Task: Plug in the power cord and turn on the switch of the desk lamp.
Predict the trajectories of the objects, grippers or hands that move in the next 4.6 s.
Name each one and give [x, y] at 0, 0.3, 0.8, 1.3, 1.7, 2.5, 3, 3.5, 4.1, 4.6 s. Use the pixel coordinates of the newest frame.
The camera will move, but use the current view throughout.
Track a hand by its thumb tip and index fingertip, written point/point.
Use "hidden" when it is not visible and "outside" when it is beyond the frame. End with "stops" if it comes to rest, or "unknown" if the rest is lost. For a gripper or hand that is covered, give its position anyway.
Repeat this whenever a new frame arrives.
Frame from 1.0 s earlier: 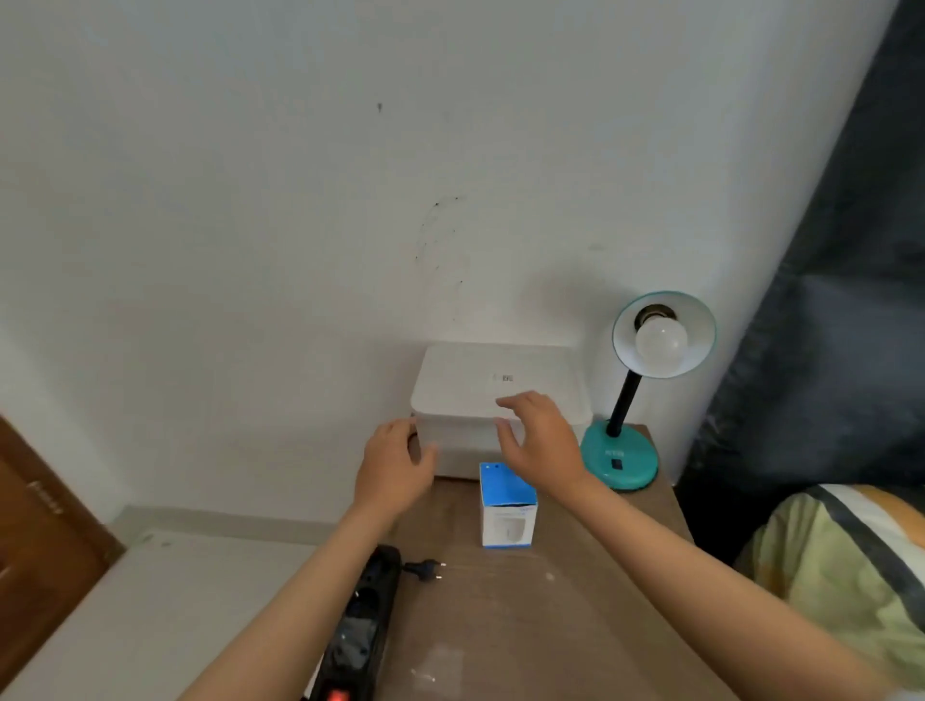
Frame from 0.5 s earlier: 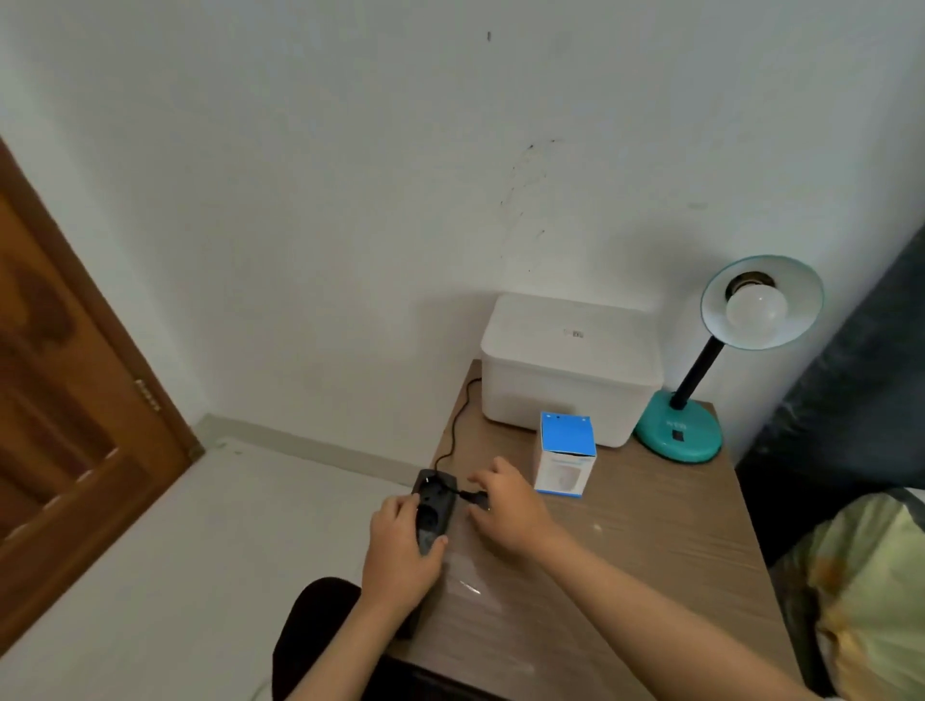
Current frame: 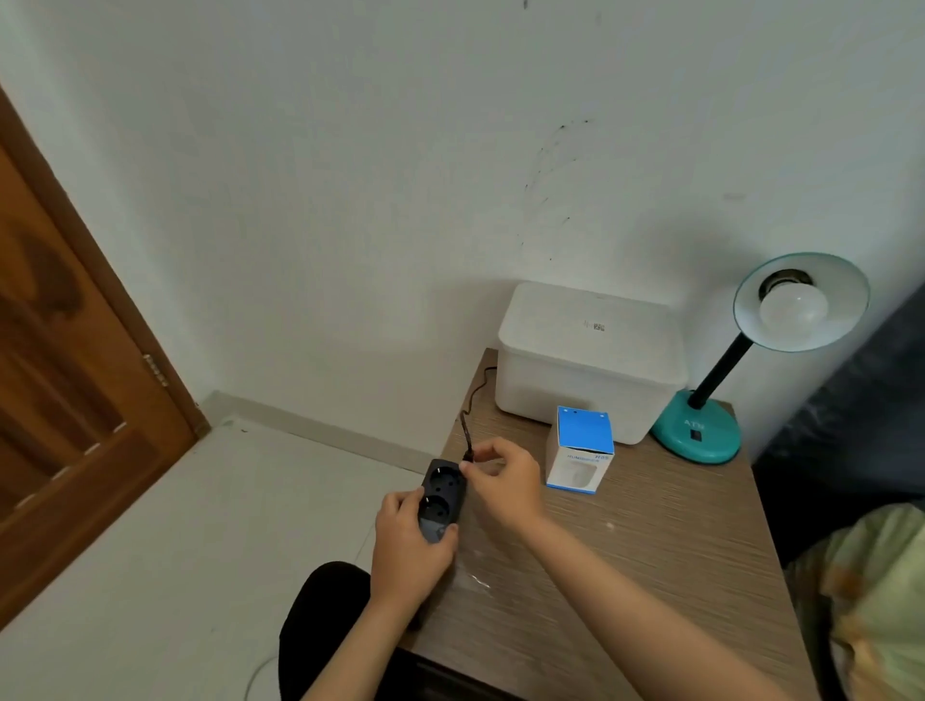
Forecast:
black power plug with cord: [470, 460] [456, 474] [444, 472] stops
left hand: [457, 522]/[430, 485] [456, 523]/[432, 487] [456, 524]/[431, 487] [454, 523]/[429, 487] [602, 567]/[593, 526] [689, 520]/[672, 482] stops
right hand: [463, 463]/[468, 456] [448, 476]/[455, 473] [439, 469]/[445, 464] [454, 482]/[456, 478] [622, 540]/[619, 541] [685, 448]/[695, 434] stops

